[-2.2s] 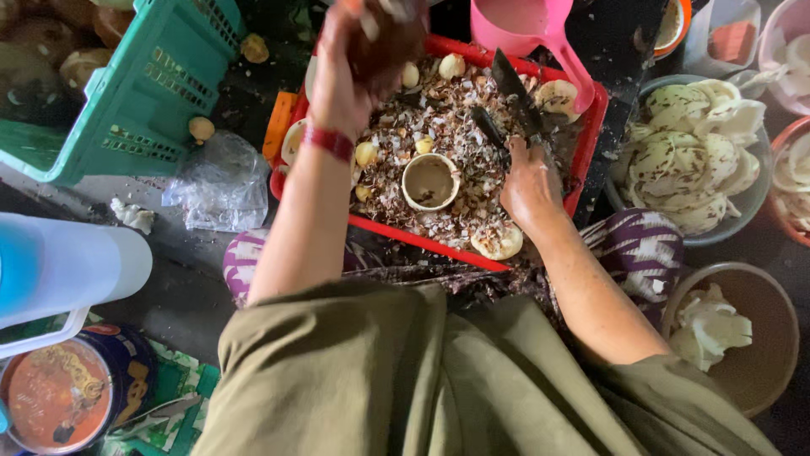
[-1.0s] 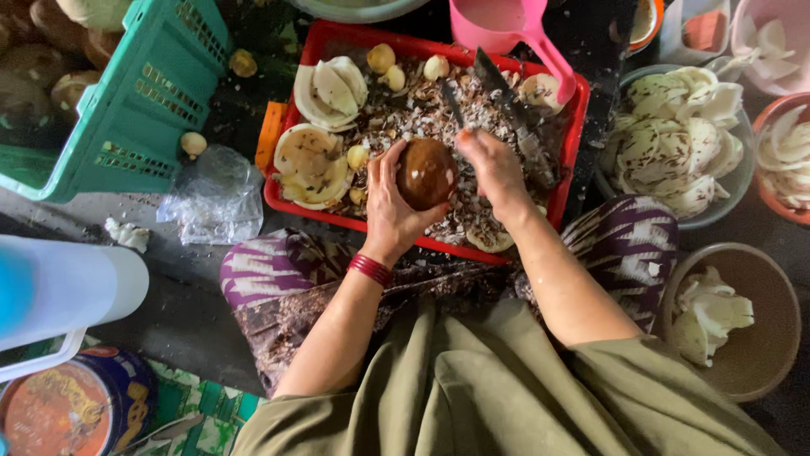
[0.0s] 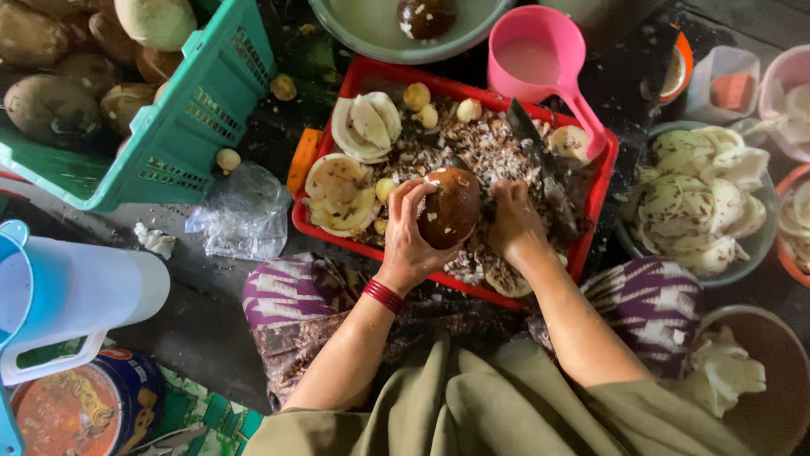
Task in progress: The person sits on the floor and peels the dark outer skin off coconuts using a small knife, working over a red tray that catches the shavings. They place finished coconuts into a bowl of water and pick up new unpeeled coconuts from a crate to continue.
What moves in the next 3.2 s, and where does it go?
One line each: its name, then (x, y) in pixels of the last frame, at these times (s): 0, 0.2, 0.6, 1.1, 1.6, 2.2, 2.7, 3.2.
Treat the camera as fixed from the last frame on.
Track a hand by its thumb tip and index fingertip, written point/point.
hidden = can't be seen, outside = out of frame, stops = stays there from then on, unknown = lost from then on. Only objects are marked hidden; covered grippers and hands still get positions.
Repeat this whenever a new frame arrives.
brown coconut: (448, 206) (424, 133) outside outside hidden hidden hidden hidden
dark brown coconut: (427, 15) (427, 15) (427, 15) outside outside outside outside outside
slim black peeler knife: (494, 166) (495, 167) (495, 167) (542, 156) (529, 162) (484, 177) stops
left hand: (463, 238)/(431, 182) (446, 166)/(398, 117) (387, 26)/outside (447, 18)/outside outside outside outside outside
right hand: (501, 227)/(497, 190) (487, 214)/(507, 173) (509, 187)/(514, 168) (526, 190)/(521, 175) (512, 193)/(512, 168) (496, 213)/(491, 187) (554, 192)/(565, 168) (556, 199)/(565, 167)

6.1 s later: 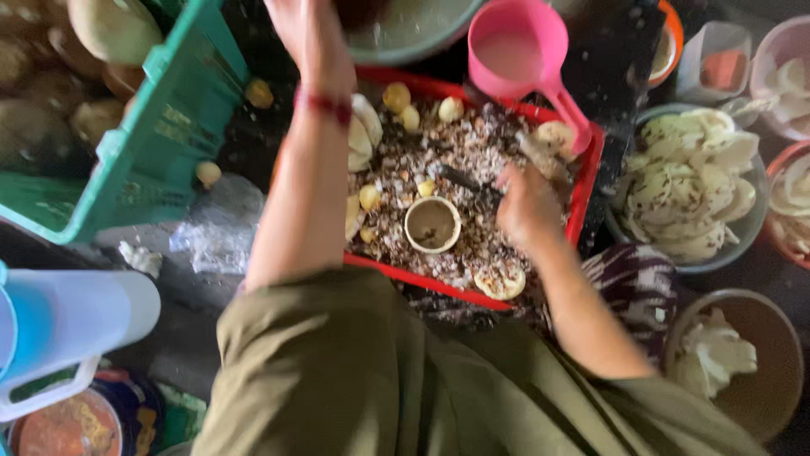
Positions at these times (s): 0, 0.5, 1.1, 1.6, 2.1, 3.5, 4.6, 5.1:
dark brown coconut: (358, 10) (431, 218) (433, 215) (441, 220) (446, 215) (444, 214) (441, 190) (442, 197)
wide-bladed knife with wooden handle: (516, 132) (516, 132) (516, 132) (501, 107) (510, 176) (479, 222) (448, 178) (434, 236)
slim black peeler knife: (466, 181) (497, 188) (463, 177) (467, 185) stops
left hand: outside (456, 252)/(411, 191) (452, 258)/(407, 184) (456, 264)/(419, 186) (457, 259)/(436, 177) (471, 246)/(422, 186) (463, 203)/(414, 165) (460, 228)/(421, 166)
right hand: (511, 195)/(504, 179) (494, 194)/(490, 171) (484, 197)/(474, 178) (529, 126)/(526, 100) (512, 203)/(515, 153) (454, 229)/(475, 178) (461, 194)/(481, 163) (443, 247)/(481, 185)

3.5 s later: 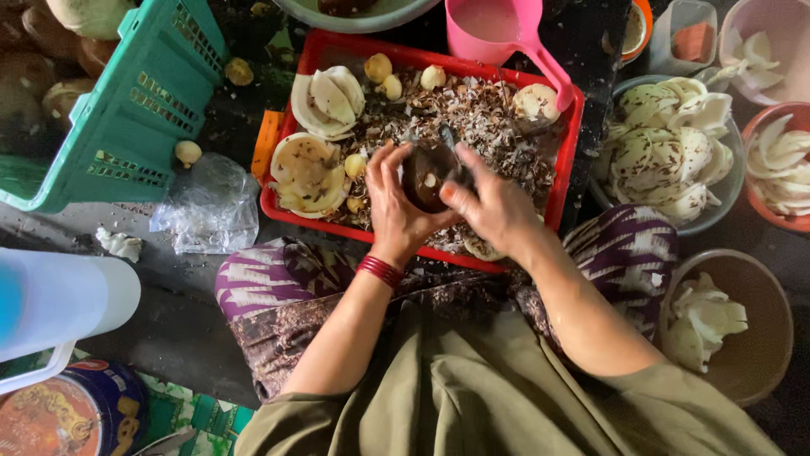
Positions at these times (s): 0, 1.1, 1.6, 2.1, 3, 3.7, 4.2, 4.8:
dark brown coconut: (429, 174) (424, 152) (426, 156) (425, 161) (429, 166) stops
wide-bladed knife with wooden handle: (463, 171) (430, 134) (420, 188) (415, 148) (430, 178) (424, 192) (417, 190) (470, 167)
left hand: (457, 207)/(405, 144) (447, 164)/(396, 126) (445, 189)/(404, 123) (448, 173)/(405, 130) (451, 212)/(412, 134) (452, 217)/(412, 128) (449, 210)/(411, 132) (448, 205)/(405, 136)
right hand: (439, 183)/(458, 136) (444, 152)/(463, 125) (430, 206)/(464, 139) (430, 169)/(468, 144) (442, 200)/(468, 143) (438, 212)/(466, 155) (430, 208)/(463, 145) (468, 155)/(456, 138)

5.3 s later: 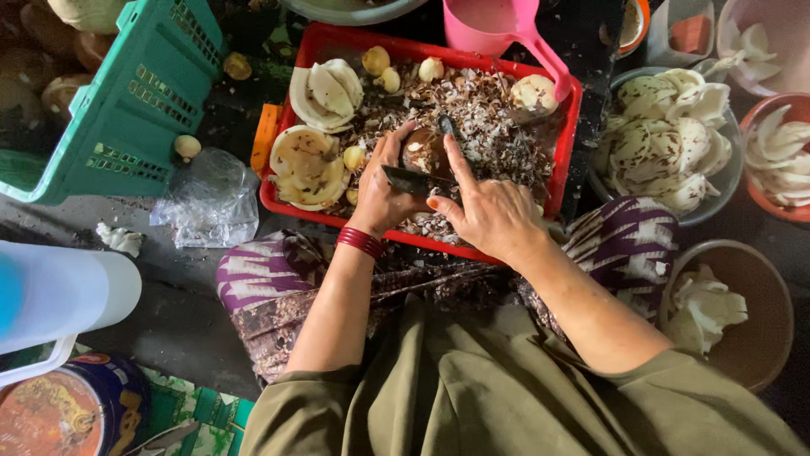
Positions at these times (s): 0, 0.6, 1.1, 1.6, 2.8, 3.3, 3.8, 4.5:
wide-bladed knife with wooden handle: (418, 181) (467, 165) (417, 174) (478, 172) (420, 178) (409, 159) (419, 171) (473, 131)
right hand: (431, 200)/(454, 130) (452, 133)/(447, 127) (426, 188)/(452, 124) (452, 118)/(448, 119) (440, 199)/(465, 130) (420, 180)/(457, 129) (433, 193)/(457, 129) (474, 131)/(471, 147)

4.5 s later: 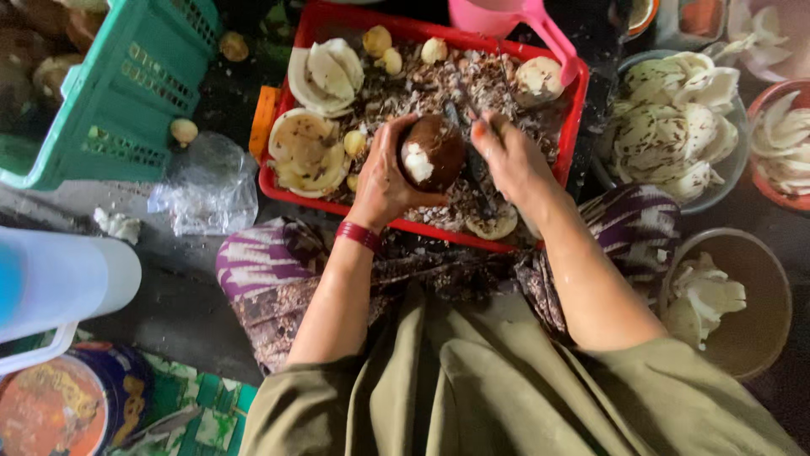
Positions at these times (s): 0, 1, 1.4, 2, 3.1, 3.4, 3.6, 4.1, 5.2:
dark brown coconut: (432, 153) (428, 145) (431, 153) (430, 155) (431, 146) (430, 141) (431, 137) (432, 150) (421, 154)
wide-bladed knife with wooden handle: (476, 117) (419, 162) (468, 143) (434, 110) (448, 137) (421, 166) (414, 150) (495, 127) (493, 191)
left hand: (445, 197)/(412, 118) (449, 188)/(412, 120) (454, 194)/(412, 117) (452, 192)/(410, 123) (452, 190)/(414, 111) (448, 184)/(416, 107) (443, 172)/(409, 109) (452, 185)/(410, 114) (441, 200)/(393, 119)
right hand: (477, 116)/(473, 133) (434, 185)/(467, 130) (474, 114)/(463, 113) (447, 128)/(454, 113) (458, 154)/(470, 109) (433, 187)/(469, 121) (427, 170)/(467, 120) (511, 119)/(470, 118) (469, 144)/(468, 169)

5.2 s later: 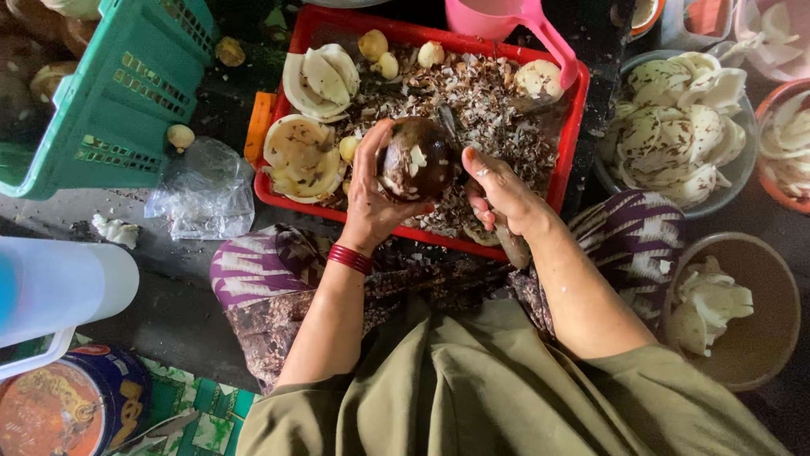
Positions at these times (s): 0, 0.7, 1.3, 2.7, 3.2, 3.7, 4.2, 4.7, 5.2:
dark brown coconut: (416, 160) (423, 146) (425, 157) (427, 159) (426, 146) (425, 153) (424, 155) (421, 148) (426, 155)
wide-bladed knife with wooden handle: (491, 196) (415, 166) (461, 139) (468, 138) (418, 158) (487, 133) (419, 132) (418, 167) (472, 160)
left hand: (437, 205)/(387, 124) (449, 199)/(404, 120) (447, 200)/(407, 120) (446, 199)/(409, 119) (449, 191)/(415, 117) (448, 195)/(408, 117) (452, 188)/(407, 119) (446, 196)/(407, 119) (455, 192)/(406, 120)
right hand: (466, 148)/(466, 174) (433, 192)/(463, 125) (464, 132)/(453, 124) (458, 126)/(450, 110) (429, 178)/(464, 120) (478, 137)/(482, 112) (438, 157)/(458, 126) (431, 193)/(463, 126) (472, 121)/(449, 123)

